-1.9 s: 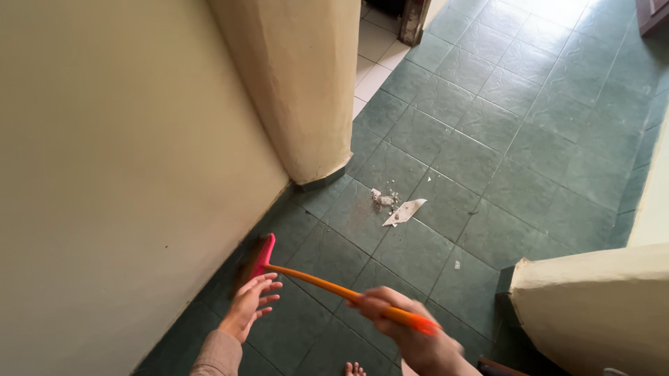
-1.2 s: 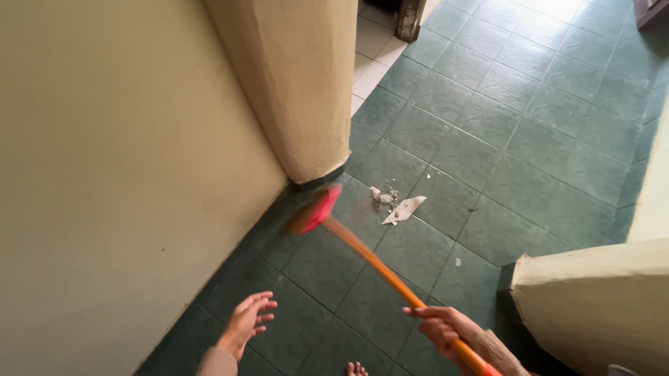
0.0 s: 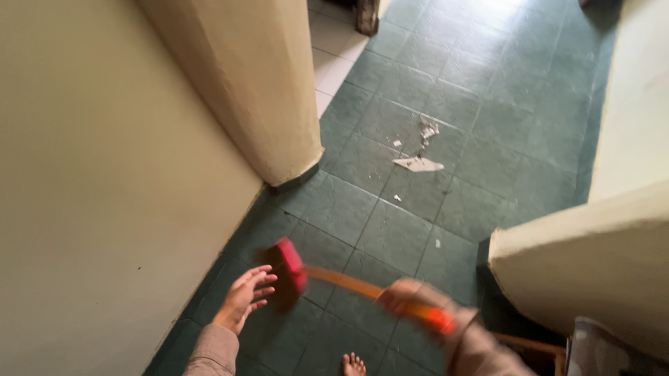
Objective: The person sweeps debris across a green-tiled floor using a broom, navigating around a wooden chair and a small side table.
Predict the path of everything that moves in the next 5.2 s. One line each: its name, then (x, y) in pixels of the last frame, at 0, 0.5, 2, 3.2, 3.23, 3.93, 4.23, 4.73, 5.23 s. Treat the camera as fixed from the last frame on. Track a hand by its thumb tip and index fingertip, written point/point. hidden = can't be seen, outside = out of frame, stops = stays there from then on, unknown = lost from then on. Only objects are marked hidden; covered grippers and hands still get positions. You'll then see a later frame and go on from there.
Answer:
broom with orange handle and pink head: (340, 281) (367, 227) (397, 315) outside outside (461, 321) (442, 300) (550, 373) (491, 338)
left hand: (259, 275)/(269, 269) (246, 286)/(254, 277) (335, 274)/(343, 277) (427, 304)/(426, 312) (427, 299)/(426, 306) (442, 264)/(440, 272) (443, 262)/(442, 270) (478, 288)/(479, 297) (466, 278)/(465, 287)
right hand: (390, 299)/(379, 298) (389, 285)/(386, 285) (366, 369)/(373, 372) outside outside (393, 315)/(406, 324) (374, 324)/(375, 322) (512, 370)/(494, 360) (445, 336)/(422, 332)

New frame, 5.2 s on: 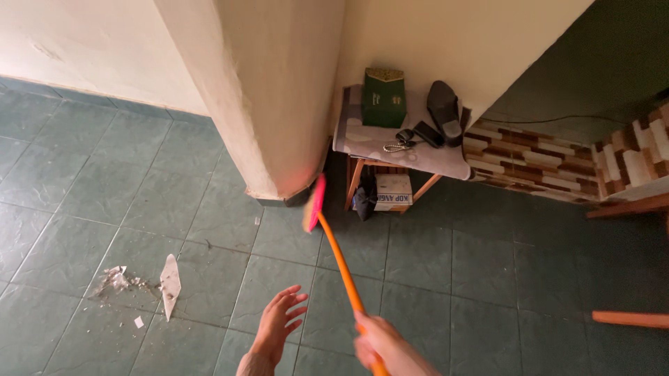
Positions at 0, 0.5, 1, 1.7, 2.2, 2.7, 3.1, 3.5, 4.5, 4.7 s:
broom with orange handle and pink head: (343, 267) (339, 246) (345, 270) (346, 319) (297, 313) (432, 356) outside (359, 346) outside outside
left hand: (291, 295)/(299, 287) (287, 293)/(296, 284) (276, 302)/(284, 292) (249, 320)/(259, 308) (260, 360)/(268, 345) outside/(267, 363) outside outside outside outside
right hand: (358, 316)/(362, 340) (358, 305)/(361, 324) (345, 333)/(346, 342) (412, 370)/(403, 364) (323, 345)/(323, 356) outside outside outside outside (234, 360)/(238, 366)

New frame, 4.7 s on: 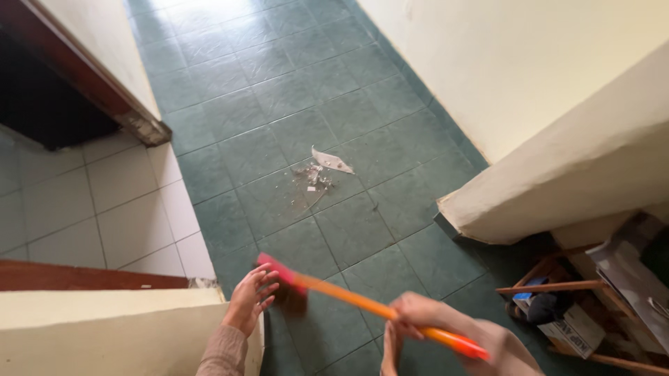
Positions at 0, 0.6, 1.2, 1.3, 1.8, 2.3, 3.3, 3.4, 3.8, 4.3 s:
broom with orange handle and pink head: (347, 297) (247, 240) (341, 172) (316, 191) (330, 213) (318, 257) (219, 171) (248, 156) (279, 183) (328, 172)
left hand: (259, 274)/(268, 266) (251, 274)/(253, 264) (246, 274)/(247, 265) (238, 284)/(239, 275) (227, 303)/(230, 291) (248, 276)/(252, 267) (172, 224)/(174, 217) (167, 224)/(167, 216) (199, 215)/(201, 207) (236, 212)/(241, 209)
right hand: (398, 320)/(395, 327) (281, 269)/(279, 270) (378, 209)/(369, 204) (361, 225)/(351, 220) (357, 236)/(363, 236) (363, 277)/(361, 274) (265, 214)/(264, 214) (296, 197)/(295, 196) (333, 236)/(328, 226) (356, 201)/(352, 199)

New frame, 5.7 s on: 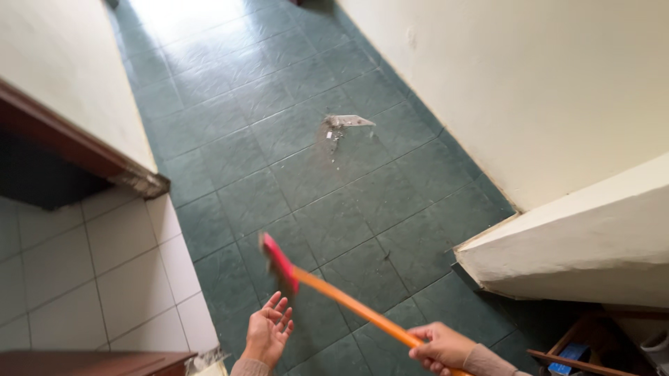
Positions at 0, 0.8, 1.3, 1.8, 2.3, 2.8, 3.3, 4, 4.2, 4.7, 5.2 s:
broom with orange handle and pink head: (345, 300) (343, 285) (386, 223) (433, 221) (479, 329) (395, 268) (446, 291) (354, 150) (377, 170) (333, 179) (338, 192)
left hand: (278, 315)/(280, 293) (296, 274)/(301, 259) (332, 251)/(340, 240) (365, 212)/(372, 216) (406, 169)/(411, 176) (375, 177)/(375, 177) (380, 155)/(386, 158) (341, 98)/(348, 101) (332, 94)/(337, 97) (305, 105)/(303, 114) (287, 115)/(283, 122)
right hand: (415, 351)/(399, 332) (384, 329)/(377, 316) (395, 280)/(401, 274) (455, 309)/(460, 304) outside (372, 279)/(366, 292) (416, 331)/(416, 342) (337, 171)/(339, 177) (348, 212)/(351, 216) (287, 178)/(290, 184) (313, 224)/(318, 222)

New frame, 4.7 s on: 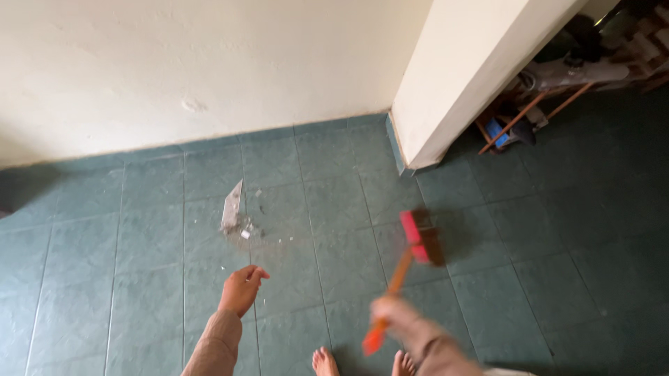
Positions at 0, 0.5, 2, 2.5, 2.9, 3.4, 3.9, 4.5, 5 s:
broom with orange handle and pink head: (399, 275) (445, 279) (440, 264) (322, 209) (414, 148) (369, 106) (424, 62) (391, 101) (378, 101)
left hand: (259, 272)/(265, 277) (271, 298)/(271, 303) (265, 278)/(270, 276) (261, 239)/(267, 238) (289, 217)/(294, 216) (296, 172)/(300, 173) (318, 146)/(321, 147) (313, 131)/(317, 134) (278, 150)/(282, 151)
right hand: (394, 322)/(389, 319) (483, 313)/(464, 306) (409, 293)/(409, 294) (379, 218)/(364, 226) (416, 172)/(418, 177) (419, 107)/(409, 121) (425, 81)/(430, 89) (398, 127)/(401, 132) (410, 131)/(408, 135)

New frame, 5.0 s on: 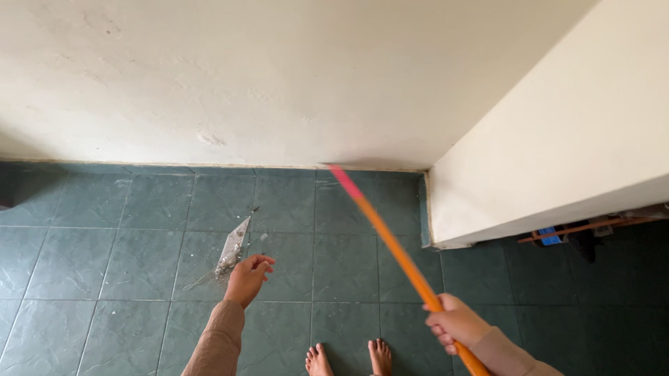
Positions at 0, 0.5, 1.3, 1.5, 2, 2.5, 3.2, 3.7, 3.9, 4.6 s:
broom with orange handle and pink head: (397, 251) (293, 249) (361, 251) (301, 262) (386, 259) (173, 304) (370, 256) (257, 252) (296, 244) (274, 308)
left hand: (266, 265)/(272, 263) (231, 284)/(239, 282) (214, 273)/(224, 270) (213, 275)/(224, 273) (197, 278)/(210, 274) (179, 295)/(192, 291) (203, 284)/(215, 280) (213, 281)/(225, 277) (209, 280)/(221, 277) (230, 301)/(243, 296)
right hand: (424, 314)/(422, 308) (291, 288)/(292, 286) (358, 292)/(363, 281) (298, 294)/(298, 293) (400, 300)/(401, 292) (179, 368)/(186, 352) (385, 299)/(392, 285) (270, 290)/(276, 286) (339, 296)/(343, 287) (291, 329)/(291, 335)

